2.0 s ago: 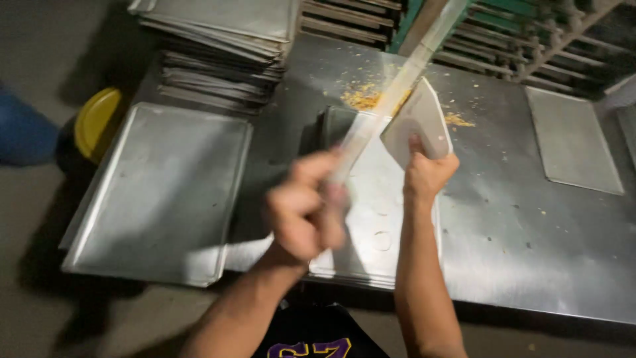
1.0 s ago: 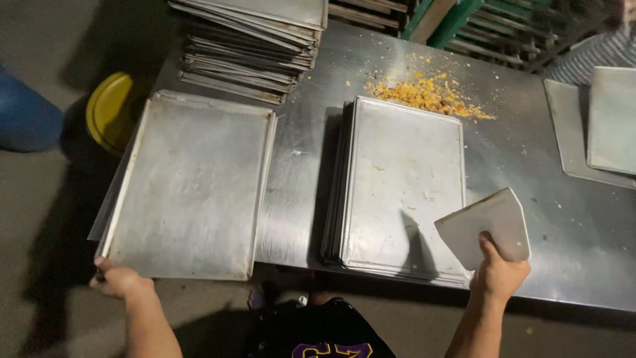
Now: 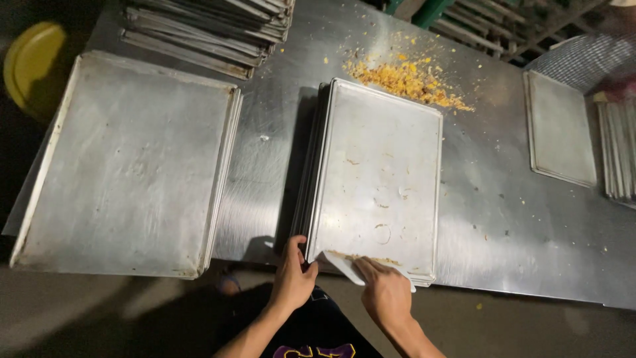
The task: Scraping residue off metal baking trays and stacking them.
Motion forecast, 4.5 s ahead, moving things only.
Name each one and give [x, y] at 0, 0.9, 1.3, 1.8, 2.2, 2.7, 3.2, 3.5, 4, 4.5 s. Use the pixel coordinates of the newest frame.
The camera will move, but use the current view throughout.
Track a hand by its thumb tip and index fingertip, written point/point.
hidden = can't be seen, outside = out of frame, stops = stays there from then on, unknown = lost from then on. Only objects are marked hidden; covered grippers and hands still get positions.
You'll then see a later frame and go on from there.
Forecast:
white plastic scraper: [360, 267] [380, 92] [367, 251] [356, 215] [365, 89] [385, 186] [393, 272] [389, 184] [410, 109] [391, 258]
metal baking tray: [380, 179] [375, 182] [376, 180] [377, 185] [366, 187] [371, 184] [375, 176] [375, 178] [370, 181] [373, 170]
left hand: [318, 265]/[302, 241] [313, 257]/[298, 237] [313, 260]/[299, 242] [311, 266]/[298, 246] [297, 258]/[284, 242] [301, 249]/[288, 241] [309, 257]/[294, 249] [307, 261]/[293, 253] [298, 255]/[283, 256] [299, 258]/[286, 263]
right hand: [375, 280]/[356, 260] [378, 98]/[377, 94] [387, 257]/[361, 242] [361, 218]/[346, 208] [362, 87]/[369, 90] [406, 199]/[399, 178] [402, 280]/[388, 259] [401, 187]/[392, 179] [407, 114]/[401, 102] [396, 269]/[383, 249]

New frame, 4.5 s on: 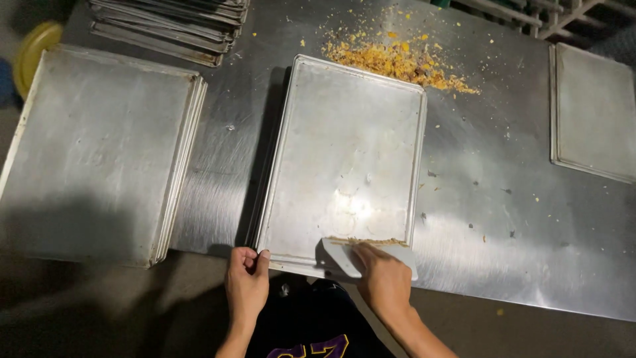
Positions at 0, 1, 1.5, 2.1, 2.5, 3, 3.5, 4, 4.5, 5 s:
white plastic scraper: [364, 257] [427, 204] [435, 208] [432, 108] [500, 239] [440, 236] [354, 249] [329, 230] [328, 238] [332, 170]
metal baking tray: [345, 161] [339, 172] [340, 137] [336, 73] [174, 181] [149, 169] [121, 157] stops
metal baking tray: hidden hidden [355, 185] [355, 185] [355, 185] [355, 185] [355, 185] [342, 160] [337, 158] [336, 155]
left hand: [266, 252]/[253, 257] [261, 253]/[251, 258] [259, 178]/[256, 189] [243, 139]/[215, 159] outside/[8, 276] [37, 245]/[40, 251] [169, 225]/[156, 216] [284, 243]/[280, 212] stops
right hand: [369, 269]/[355, 247] [438, 207]/[440, 196] [451, 216]/[462, 198] [427, 126]/[437, 120] [496, 243]/[522, 234] [437, 247]/[452, 236] [386, 272]/[362, 241] [337, 231]/[326, 221] [348, 238]/[328, 227] [350, 180]/[335, 171]

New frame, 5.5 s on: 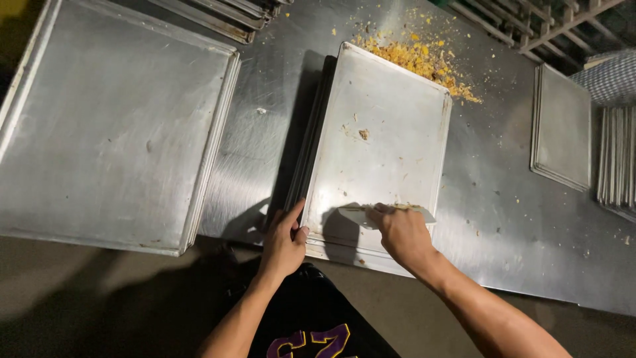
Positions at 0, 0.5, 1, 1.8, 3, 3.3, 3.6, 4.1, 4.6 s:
white plastic scraper: [383, 215] [380, 210] [361, 214] [354, 160] [385, 233] [401, 124] [390, 206] [418, 78] [369, 174]
metal baking tray: [380, 149] [379, 153] [382, 152] [378, 153] [379, 150] [376, 155] [382, 152] [378, 156] [379, 165]
left hand: [305, 230]/[301, 200] [305, 229]/[301, 200] [306, 229]/[302, 200] [304, 226]/[301, 197] [322, 179]/[310, 162] [319, 181]/[308, 166] [320, 176]/[313, 165] [319, 179]/[309, 166] [314, 184]/[304, 171]
right hand: [394, 218]/[386, 217] [391, 206]/[385, 204] [371, 227]/[371, 231] [364, 157]/[362, 157] [403, 247]/[391, 225] [414, 136]/[414, 128] [412, 213]/[398, 197] [428, 85]/[424, 83] [382, 175]/[368, 159]

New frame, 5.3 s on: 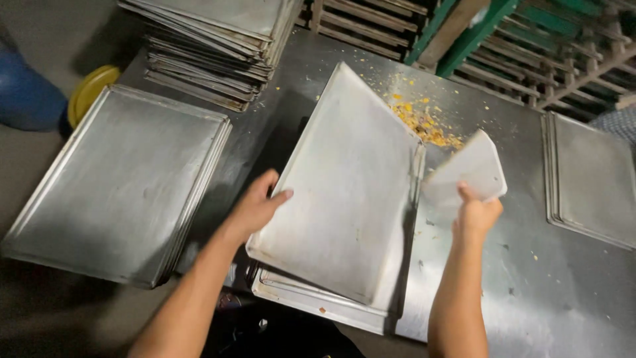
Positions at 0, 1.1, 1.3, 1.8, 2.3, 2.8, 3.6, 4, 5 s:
white plastic scraper: [467, 173] [436, 263] [431, 279] [318, 286] [298, 273] [355, 113] [347, 304] [372, 175] [361, 263]
metal baking tray: [340, 187] [136, 216] [138, 215] [112, 191] stops
metal baking tray: [390, 273] [390, 273] [390, 273] [390, 273] [326, 200] [328, 202] [332, 192] [326, 196] [337, 201]
left hand: [294, 194]/[280, 194] [35, 255]/[42, 247] [50, 240]/[57, 237] [241, 264]/[237, 245] [257, 278]/[255, 240] [258, 276]/[258, 235] [283, 223]/[274, 199] [283, 225]/[278, 201] [283, 227]/[278, 203]
right hand: [459, 184]/[471, 176] [429, 270]/[450, 259] [425, 289]/[441, 282] [342, 305]/[314, 275] [315, 290]/[296, 263] [358, 116]/[364, 119] [366, 326]/[346, 292] [381, 183]/[374, 175] [376, 276]/[367, 251]

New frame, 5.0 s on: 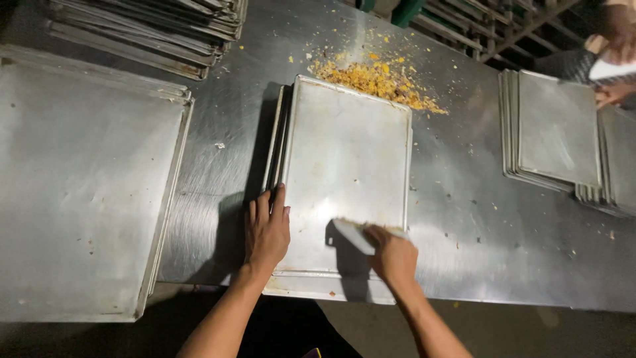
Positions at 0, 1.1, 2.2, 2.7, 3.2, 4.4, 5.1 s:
white plastic scraper: [364, 236] [410, 235] [453, 243] [401, 234] [338, 286] [319, 235] [325, 126]
metal baking tray: [345, 179] [344, 190] [69, 229] [64, 195] stops
metal baking tray: hidden hidden [346, 202] [346, 202] [342, 195] [338, 190] [339, 190]
left hand: [289, 210]/[281, 186] [297, 201]/[285, 197] outside outside [276, 278]/[266, 246] stops
right hand: [379, 246]/[369, 224] [419, 240]/[426, 223] [431, 234]/[448, 220] [397, 244]/[404, 233] [363, 302]/[326, 277] [342, 245]/[315, 226] [339, 133]/[333, 129]

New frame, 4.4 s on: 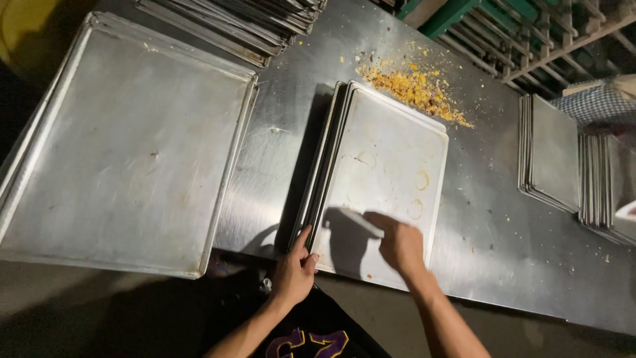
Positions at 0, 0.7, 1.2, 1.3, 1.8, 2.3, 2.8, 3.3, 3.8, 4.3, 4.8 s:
white plastic scraper: [366, 224] [373, 124] [399, 126] [387, 173] [405, 293] [396, 219] [406, 243] [402, 291] [426, 146] [403, 226] [429, 133]
right hand: [387, 235]/[363, 215] [387, 132]/[380, 128] [412, 141]/[406, 127] [420, 186]/[413, 170] [413, 307]/[393, 285] [406, 227]/[395, 219] [422, 252]/[407, 235] [409, 305]/[396, 281] [427, 147]/[420, 142] [411, 231]/[401, 216] [429, 134]/[424, 128]

